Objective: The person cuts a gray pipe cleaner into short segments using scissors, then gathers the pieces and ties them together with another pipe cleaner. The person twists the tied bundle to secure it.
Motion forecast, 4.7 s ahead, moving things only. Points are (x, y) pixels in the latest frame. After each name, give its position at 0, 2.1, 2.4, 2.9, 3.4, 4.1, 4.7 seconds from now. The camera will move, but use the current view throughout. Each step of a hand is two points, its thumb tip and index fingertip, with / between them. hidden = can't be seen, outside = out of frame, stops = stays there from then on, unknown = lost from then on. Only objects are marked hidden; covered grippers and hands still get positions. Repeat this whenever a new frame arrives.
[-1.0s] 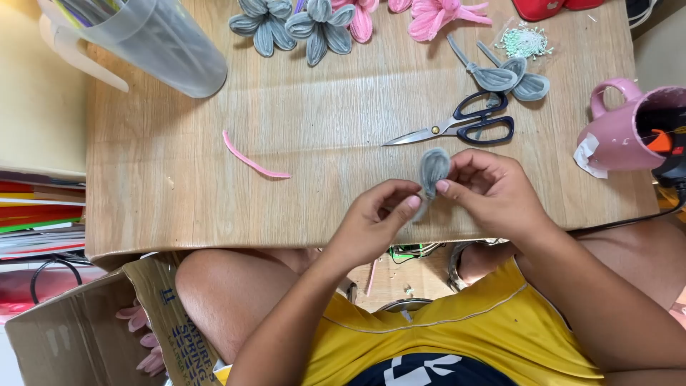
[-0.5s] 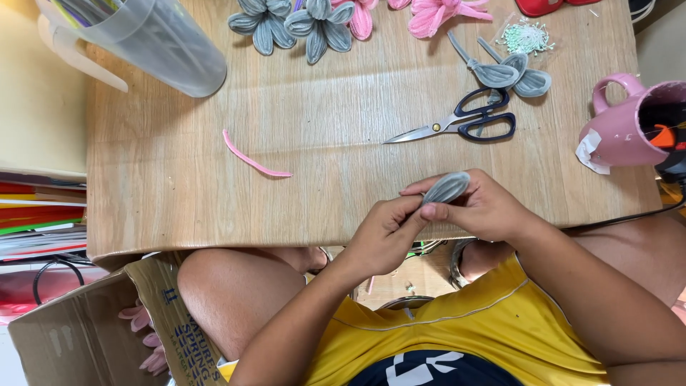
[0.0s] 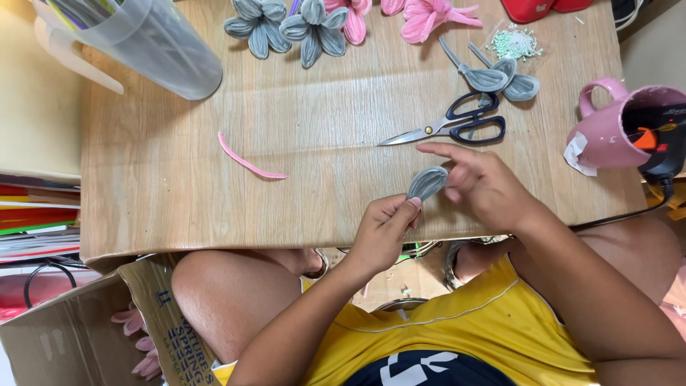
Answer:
gray pipe cleaner petal: (427, 184) (496, 74) stops
gray pipe cleaner: hidden hidden hidden outside (484, 139) (354, 106) (355, 118)
gray pipe cleaner: hidden hidden hidden (22, 25) (498, 139) (569, 92) (475, 135)
left hand: (417, 199)/(415, 226) outside/(38, 10) outside/(6, 59) (98, 173)/(107, 208) (367, 111)/(348, 110) (262, 92)/(255, 91) (408, 127)/(426, 110)
right hand: (453, 168)/(421, 152) (449, 130)/(450, 123) (471, 127)/(473, 121) (389, 231)/(388, 227) (454, 138)/(424, 116) (567, 57)/(548, 55) (405, 154)/(400, 157)

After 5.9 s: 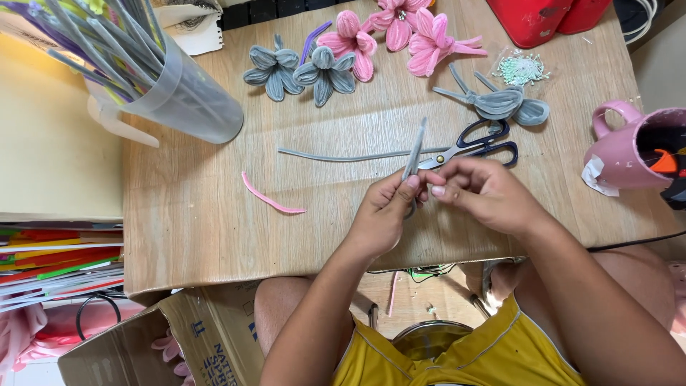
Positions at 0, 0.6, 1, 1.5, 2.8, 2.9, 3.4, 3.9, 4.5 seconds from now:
gray pipe cleaner: (412, 172) (445, 181) (444, 187) stops
left hand: (418, 179)/(438, 179) (444, 191)/(463, 206) (445, 197)/(459, 214) (446, 196)/(459, 218) (442, 197)/(456, 216) (443, 196)/(455, 216) (439, 188)/(451, 212) (441, 190)/(450, 215) (440, 193)/(458, 213)
right hand: (436, 192)/(429, 185) (448, 171)/(437, 166) (442, 172)/(437, 168) (448, 164)/(440, 168) (440, 164)/(439, 176) (442, 163)/(440, 174) (442, 165)/(439, 178) (446, 159)/(442, 161) (442, 160)/(439, 172)

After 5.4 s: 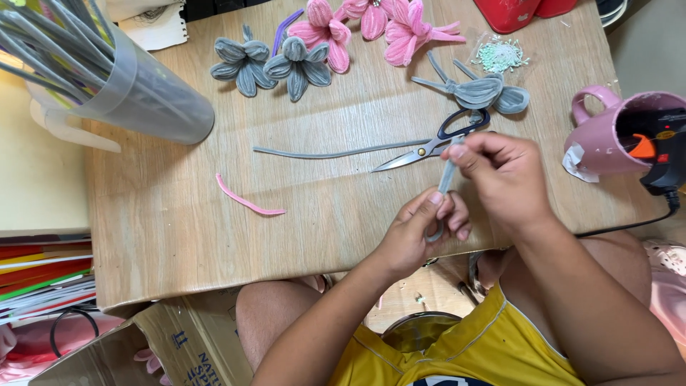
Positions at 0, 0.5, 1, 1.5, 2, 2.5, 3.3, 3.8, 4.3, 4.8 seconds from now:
scissors with dark handles: (439, 145) (439, 145) (439, 145) (441, 149) (487, 100) (407, 204) (424, 191) (437, 179) (433, 184) (433, 184)
gray pipe cleaner: (445, 184) (474, 177) (422, 187) (367, 150) (310, 130) (309, 125) (348, 140) (310, 130) (380, 157) (367, 157)
left hand: (438, 191)/(443, 215) (460, 221)/(455, 250) (433, 192)/(452, 198) (385, 160)/(392, 155) (328, 133)/(339, 126) (318, 125)/(336, 117) (367, 140)/(376, 133) (338, 138)/(346, 129) (403, 162)/(411, 162) (389, 155)/(397, 159)
right hand: (449, 141)/(452, 154) (490, 123)/(486, 136) (474, 127)/(442, 135) (461, 156)/(455, 136) (474, 131)/(494, 112) (404, 232)/(405, 217) (406, 225)/(423, 223) (456, 197)/(454, 166) (407, 185)/(404, 190) (418, 188)/(417, 186)

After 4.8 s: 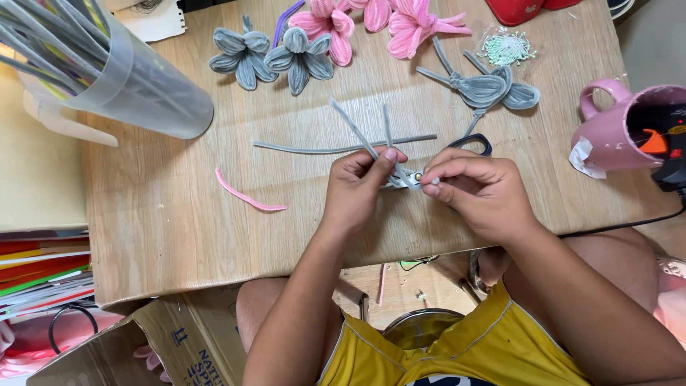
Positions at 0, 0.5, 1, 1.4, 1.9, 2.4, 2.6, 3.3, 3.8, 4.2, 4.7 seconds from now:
gray pipe cleaner: (372, 152) (435, 185) (446, 202) (399, 163) (405, 159) (403, 175) (406, 181) (396, 166) (365, 154) (328, 141) (344, 142)
short gray pipe cleaner piece: (394, 159) (431, 161) (423, 172) (436, 169) (428, 189) (438, 201) (443, 182) (428, 179) (403, 162) (362, 151) (364, 160)
left hand: (394, 151)/(402, 155) (427, 183)/(438, 178) (420, 194)/(429, 191) (417, 166)/(433, 162) (428, 171)/(436, 173) (435, 183)/(442, 196) (437, 191)/(440, 207) (425, 169)/(432, 182) (395, 155)/(416, 157) (358, 146)/(376, 149) (364, 151)/(373, 158)
right hand: (425, 184)/(423, 182) (435, 147)/(434, 144) (425, 163)/(425, 156) (438, 148)/(435, 143) (432, 159)/(428, 154) (441, 164)/(437, 162) (449, 158)/(445, 155) (427, 164)/(425, 156) (414, 191)/(416, 213) (393, 270)/(395, 272) (407, 253)/(406, 258)

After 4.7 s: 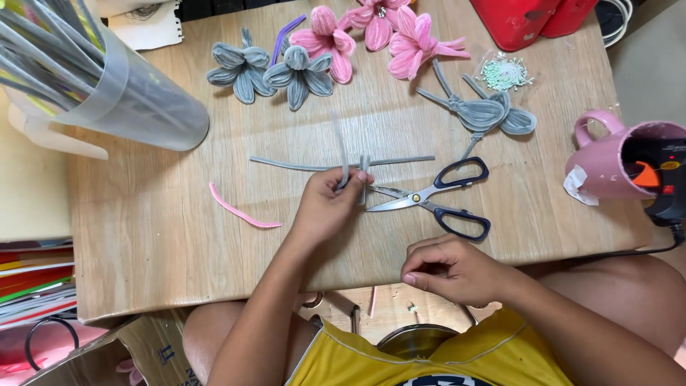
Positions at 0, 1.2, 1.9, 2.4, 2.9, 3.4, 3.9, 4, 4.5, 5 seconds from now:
gray pipe cleaner: (344, 161) (382, 212) (410, 216) (412, 217) (413, 223) (413, 226) (404, 236) (410, 228) (431, 212) (433, 229)
left hand: (364, 171)/(373, 179) (386, 202)/(410, 197) (415, 230)/(409, 251) (414, 233)/(406, 253) (414, 235)/(401, 254) (413, 240)/(397, 263) (401, 232)/(398, 257) (404, 226)/(415, 253) (410, 227)/(402, 254) (423, 247)/(418, 260)
right hand: (405, 277)/(405, 282) (396, 237)/(391, 240) (413, 208)/(418, 211) (413, 208)/(416, 209) (411, 212)/(416, 213) (414, 214)/(447, 225) (406, 231)/(442, 236) (412, 227)/(450, 231) (453, 199)/(508, 200) (437, 225)/(490, 213)

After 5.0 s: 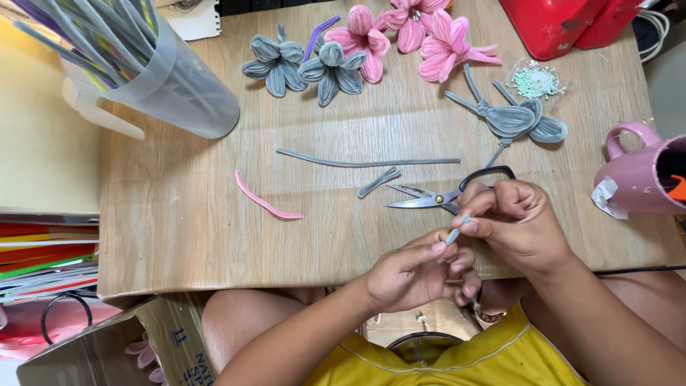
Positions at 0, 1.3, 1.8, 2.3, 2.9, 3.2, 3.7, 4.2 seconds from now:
gray pipe cleaner: (457, 231) (410, 264) stops
gray pipe cleaner: hidden (9, 61) (437, 177) (433, 210) (440, 214) (436, 219) (436, 230) (459, 231)
left hand: (448, 246)/(441, 260) (145, 108)/(32, 60) (407, 182)/(406, 142) (379, 167)/(364, 156) (442, 193)/(440, 184) (438, 192)/(436, 186) (434, 193)/(433, 191) (450, 198)/(452, 187)
right hand: (463, 226)/(518, 218) (412, 232)/(420, 228) (439, 219)/(447, 171) (452, 214)/(441, 214) (432, 216)/(441, 234) (430, 220)/(445, 221) (465, 185)/(460, 180) (459, 184)/(454, 188)

